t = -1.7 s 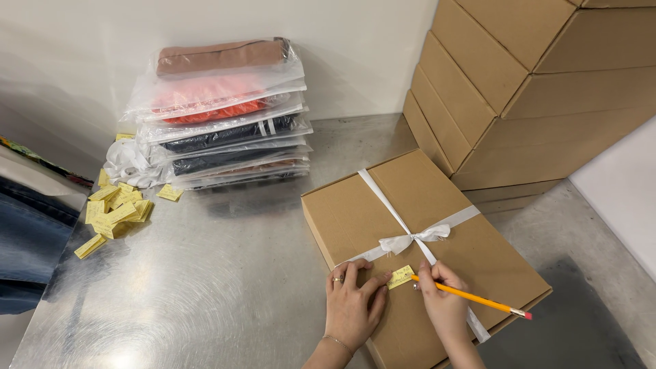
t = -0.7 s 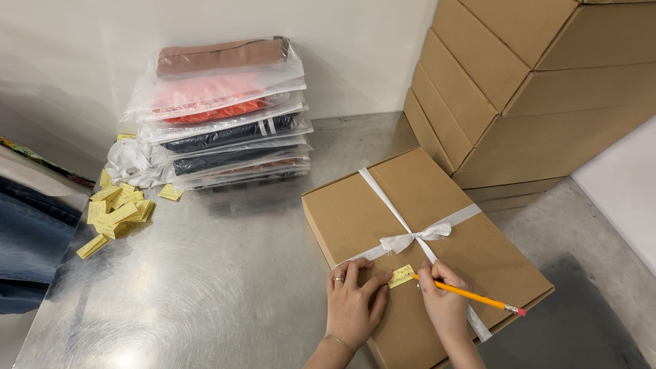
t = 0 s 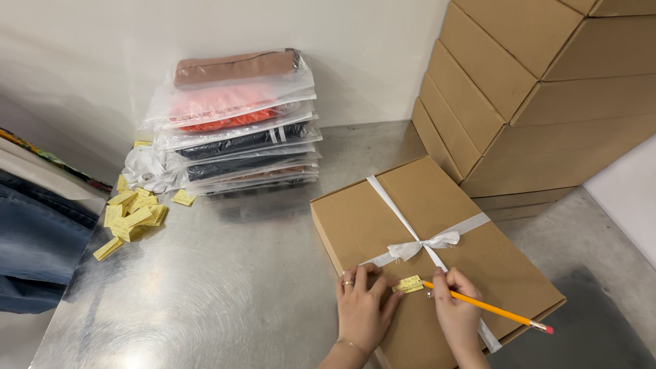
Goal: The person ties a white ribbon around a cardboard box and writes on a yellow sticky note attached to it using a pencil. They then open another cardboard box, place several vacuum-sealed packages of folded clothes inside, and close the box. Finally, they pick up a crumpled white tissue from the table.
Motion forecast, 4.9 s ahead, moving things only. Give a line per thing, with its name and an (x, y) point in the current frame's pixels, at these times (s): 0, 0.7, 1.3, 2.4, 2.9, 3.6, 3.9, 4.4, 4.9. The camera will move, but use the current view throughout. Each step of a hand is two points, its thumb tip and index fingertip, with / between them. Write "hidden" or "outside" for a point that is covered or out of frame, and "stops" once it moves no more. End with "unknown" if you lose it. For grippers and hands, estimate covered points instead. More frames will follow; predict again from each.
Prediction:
orange pencil: (488, 307) (241, 122) (28, 165) (295, 226) (310, 219) stops
yellow sticky note: (410, 284) (141, 215) outside (294, 267) (456, 248) (419, 245) stops
cardboard box with white ribbon bow: (433, 261) (433, 261) (433, 261) (433, 261) (433, 261) (433, 261) (428, 243) (433, 261) (423, 274)
left hand: (399, 289)/(392, 285) (145, 227)/(148, 239) outside (280, 264)/(291, 262) (413, 259)/(407, 243) (411, 244)/(405, 239) (359, 210)/(342, 198) (342, 242)/(323, 233) (329, 301)/(311, 287)
right hand: (439, 270)/(449, 298) (169, 153)/(209, 213) (7, 198)/(68, 220) (307, 258)/(306, 263) (471, 252)/(470, 246) (415, 231)/(412, 230) (520, 259)/(525, 242) (491, 336)/(528, 325) (512, 333)/(520, 320)

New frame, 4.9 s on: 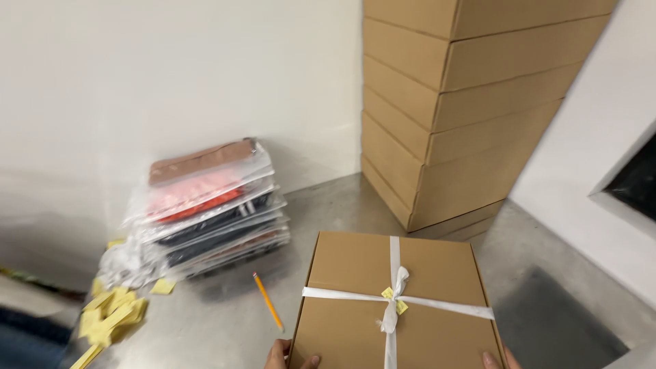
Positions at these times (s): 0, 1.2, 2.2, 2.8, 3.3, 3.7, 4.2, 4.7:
cardboard box with white ribbon bow: (395, 304) (372, 280) (373, 269) (347, 222) (328, 200) stops
left hand: (317, 356)/(298, 347) (306, 323)/(309, 317) unknown
right hand: (480, 339)/(485, 325) (440, 266)/(464, 258) (444, 292)/(454, 292) (417, 228)/(425, 231) (444, 216)/(448, 207) (561, 134)/(559, 130) (639, 13)/(626, 17) (635, 12)/(621, 18)

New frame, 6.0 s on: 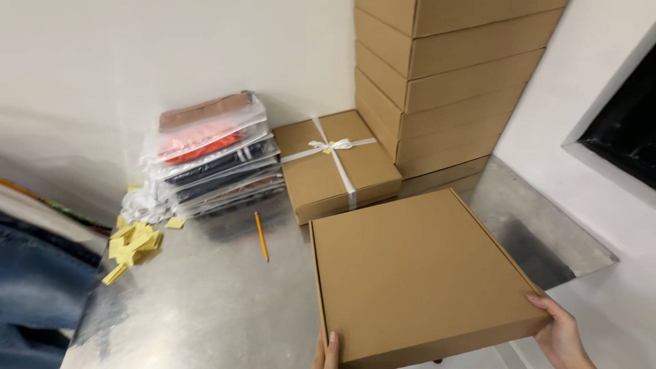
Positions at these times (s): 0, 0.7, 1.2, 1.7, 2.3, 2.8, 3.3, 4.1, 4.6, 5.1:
plain cardboard box: (420, 277) (459, 265) (438, 205) (444, 191) (434, 155) stops
bagged brown garment: (205, 114) (205, 114) (205, 114) (205, 114) (205, 114) (205, 114) (209, 118) (235, 145) (352, 216) (472, 242)
right hand: (535, 296)/(521, 287) (588, 237)/(560, 246) (557, 241)/(541, 225) (549, 218)/(539, 209) (332, 188)/(325, 188) (282, 131)/(283, 139) (261, 111)/(263, 115) (270, 85)/(267, 91) (386, 119)/(366, 128) (571, 219)/(568, 214)

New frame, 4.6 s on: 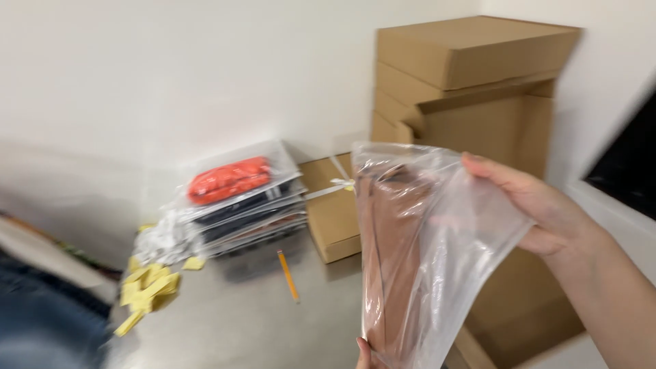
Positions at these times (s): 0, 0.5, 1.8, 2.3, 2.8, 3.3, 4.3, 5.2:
bagged brown garment: (410, 256) (501, 276) (476, 271) (476, 271) hidden hidden hidden hidden
bagged red-orange garment: (230, 179) (230, 179) (230, 179) (230, 179) (230, 179) (218, 176) (365, 271) (501, 273)
right hand: (462, 163)/(434, 170) (599, 251)/(594, 246) (457, 263)/(448, 261) (344, 266)/(335, 269) (287, 167)/(294, 180) (261, 160)/(259, 166) (472, 246)/(465, 242) (527, 272)/(533, 245)

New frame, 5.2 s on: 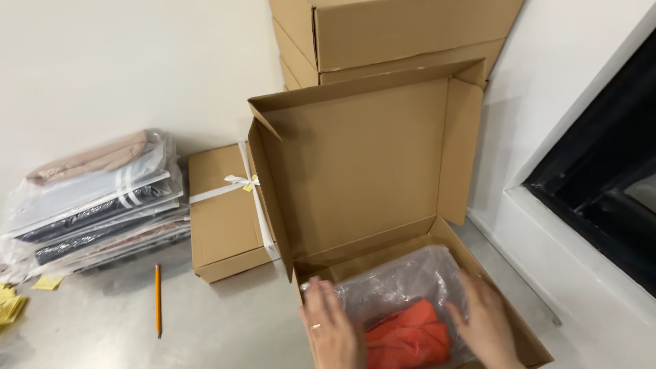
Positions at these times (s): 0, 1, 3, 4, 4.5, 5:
plain cardboard box: (379, 220) (373, 218) (419, 333) (378, 252) (376, 296) (328, 303)
left hand: (350, 327)/(324, 284) (302, 239)/(280, 215) unknown
right hand: (447, 304)/(458, 271) (499, 296)/(495, 283) (627, 327)/(592, 288) (532, 196)/(498, 185) (545, 318)/(535, 263) outside

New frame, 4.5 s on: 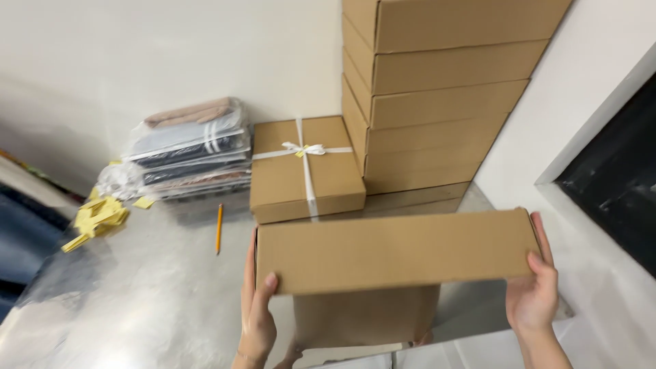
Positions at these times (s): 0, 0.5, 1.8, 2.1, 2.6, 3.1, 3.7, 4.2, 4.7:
plain cardboard box: (395, 261) (338, 280) (399, 234) stops
crumpled white ribbon bundle: (120, 180) (120, 180) (120, 180) (120, 180) (120, 180) (125, 138) outside (72, 343) outside
left hand: (272, 272)/(257, 228) (259, 351)/(249, 327) (50, 266)/(66, 261) (41, 245)/(53, 241) unknown
right hand: (531, 255)/(533, 218) (438, 315)/(433, 317) (139, 240)/(139, 245) (124, 201)/(130, 195) (134, 169)/(142, 170) (135, 138)/(152, 135) (35, 154)/(36, 158) (124, 299)/(129, 307) outside

